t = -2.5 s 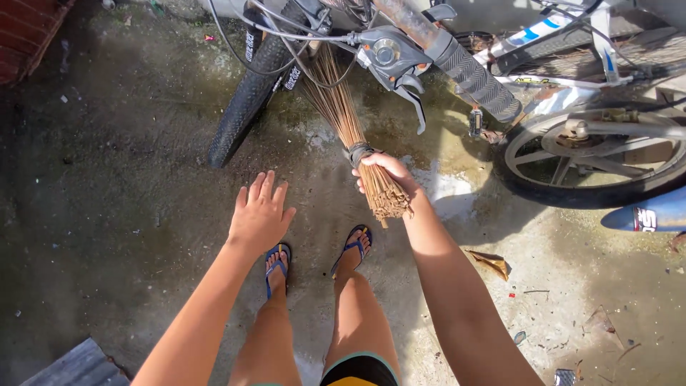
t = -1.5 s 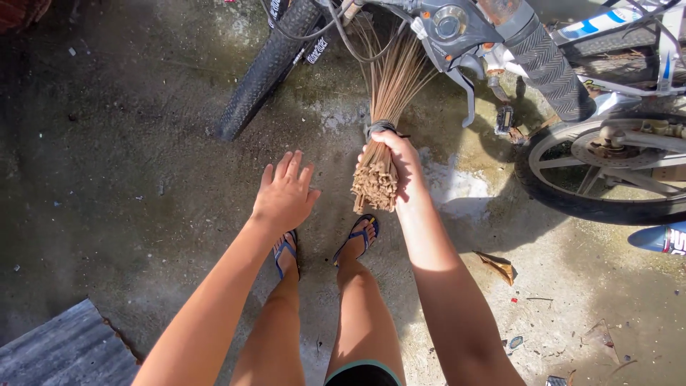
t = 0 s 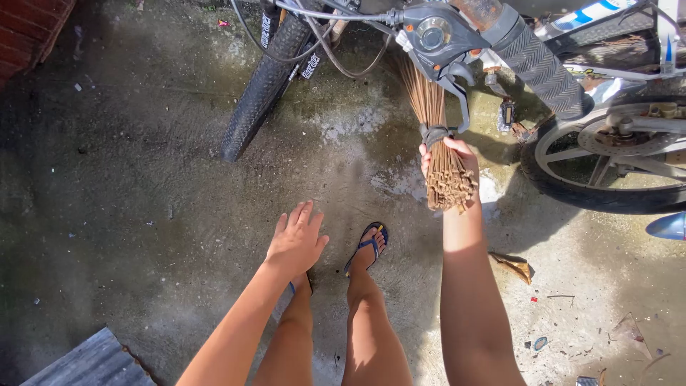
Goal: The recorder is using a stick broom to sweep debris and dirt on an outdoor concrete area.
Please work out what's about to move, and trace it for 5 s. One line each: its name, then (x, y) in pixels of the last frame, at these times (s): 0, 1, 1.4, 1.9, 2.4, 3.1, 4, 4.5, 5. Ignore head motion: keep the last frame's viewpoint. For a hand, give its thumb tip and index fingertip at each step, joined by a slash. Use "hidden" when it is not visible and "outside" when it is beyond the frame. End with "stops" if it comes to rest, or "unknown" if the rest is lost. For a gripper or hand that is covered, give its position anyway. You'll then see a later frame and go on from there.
stick broom: (435, 131) (486, 271) (455, 240) (507, 320) (565, 236) (545, 378) outside outside outside
left hand: (325, 238)/(318, 214) (338, 245)/(335, 222) (348, 234)/(350, 209) (397, 232)/(409, 204) (415, 244)/(424, 219) (453, 263)/(461, 237) outside/(571, 373) outside outside
right hand: (449, 137)/(429, 137) (482, 289)/(466, 288) (463, 268)/(439, 265) (504, 342)/(476, 330) (576, 250)/(549, 237) outside/(528, 382) outside outside outside

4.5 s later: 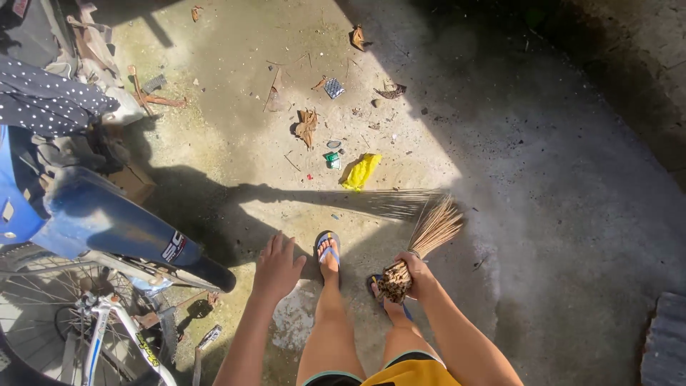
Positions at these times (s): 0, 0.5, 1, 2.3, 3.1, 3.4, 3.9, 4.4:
stick broom: (416, 249) (402, 206) (535, 228) (546, 131) (468, 21) outside outside outside
left hand: (303, 258)/(291, 238) (285, 219)/(280, 199) (315, 167)/(309, 146) (355, 65)/(348, 49) (324, 40)/(313, 28) (326, 29)/(310, 19) (354, 11)/(332, 8) (361, 35)/(338, 35)
right hand: (396, 255)/(395, 261) (408, 243)/(409, 242) (527, 231)/(523, 241) (537, 129)/(534, 139) (477, 30)/(471, 45) outside outside/(425, 6) outside

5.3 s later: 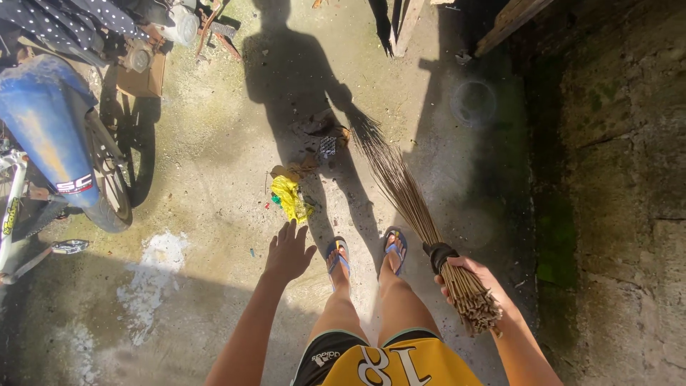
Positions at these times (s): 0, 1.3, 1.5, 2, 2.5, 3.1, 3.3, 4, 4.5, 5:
stick broom: (429, 236) (585, 274) (501, 266) (475, 272) (449, 327) (449, 205) (467, 237) (424, 127) (345, 263) (348, 135)
left hand: (313, 248)/(303, 225) (445, 264)/(425, 241) (425, 298)/(402, 280) (400, 381)/(373, 372) (405, 359)/(378, 365) (463, 332)/(441, 345) (458, 325)/(434, 339) (444, 312)/(419, 323) (374, 321)/(351, 330) (332, 317)/(311, 324)
right hand: (454, 257)/(450, 263) (571, 273)/(575, 279) (487, 262)/(485, 266) (505, 271)/(503, 285) (452, 311)/(468, 319) (475, 199)/(474, 198) (481, 215)/(487, 217) (446, 129)/(450, 133) (352, 250)/(361, 255) (361, 135)/(370, 144)

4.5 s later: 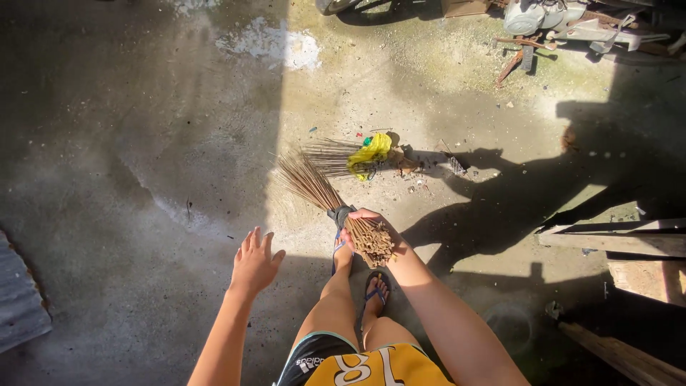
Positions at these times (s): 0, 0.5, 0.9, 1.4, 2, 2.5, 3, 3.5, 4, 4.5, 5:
stick broom: (339, 211) (462, 194) (372, 166) (481, 148) (406, 116) (413, 82) (383, 48) (438, 14) (513, 44) (551, 68) (552, 89)
left hand: (282, 252)/(269, 231) (280, 210)/(269, 192) (304, 188)/(291, 170) (329, 188)/(311, 174) (345, 138)/(329, 120) (285, 76)/(272, 61) (309, 69)/(298, 54) (334, 56)/(320, 46) (401, 28)/(392, 15) (426, 30)/(417, 19) (462, 42)/(460, 27)
right hand: (353, 215)/(350, 226) (466, 207)/(457, 218) (385, 183)/(377, 192) (498, 159)/(489, 168) (413, 130)/(405, 144) (435, 86)/(423, 98) (383, 61)/(378, 76) (445, 22)/(438, 34) (502, 51)/(503, 61) (562, 78)/(549, 87) (553, 101)/(547, 109)

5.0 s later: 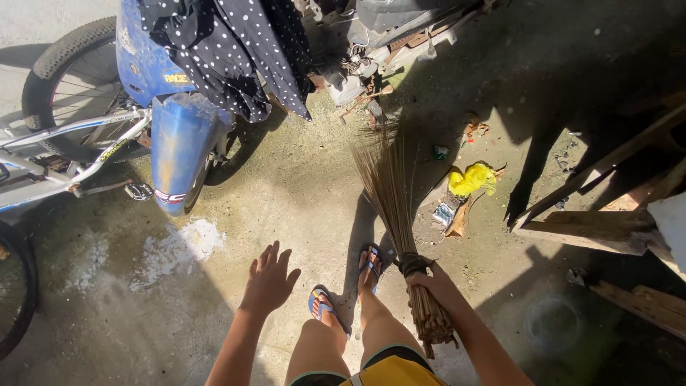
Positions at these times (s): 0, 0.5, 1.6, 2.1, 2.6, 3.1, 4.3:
stick broom: (404, 247) (480, 226) outside (415, 268) outside (418, 239) (544, 170)
left hand: (297, 271)/(287, 249) (336, 244)/(328, 220) (436, 186)/(467, 175) (423, 208)/(453, 196) (410, 185)/(436, 169) (412, 167)/(432, 151) (470, 118)/(481, 95)
right hand: (411, 275)/(415, 260) (473, 264)/(487, 240) outside (399, 270)/(382, 262) outside (405, 226)/(399, 225) (534, 181)/(517, 184)

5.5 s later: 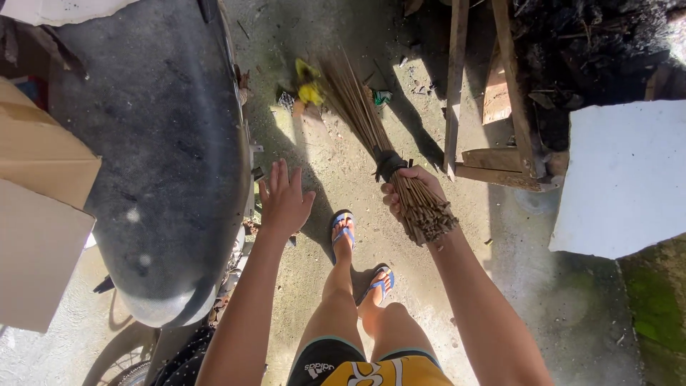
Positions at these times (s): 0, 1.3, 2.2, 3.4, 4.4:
stick broom: (384, 155) (331, 96) (367, 113) outside (362, 23)
yellow plastic wrapper: (309, 84) (243, 34) (281, 6) stops
left hand: (311, 193)/(296, 167) (300, 206)/(284, 182) (329, 228)/(302, 221) (334, 208)/(307, 201) (302, 72)/(289, 54)
right hand: (404, 169)/(394, 182) (349, 110)/(343, 122) (371, 100)/(367, 116) outside/(349, 5) (360, 5)/(358, 24)

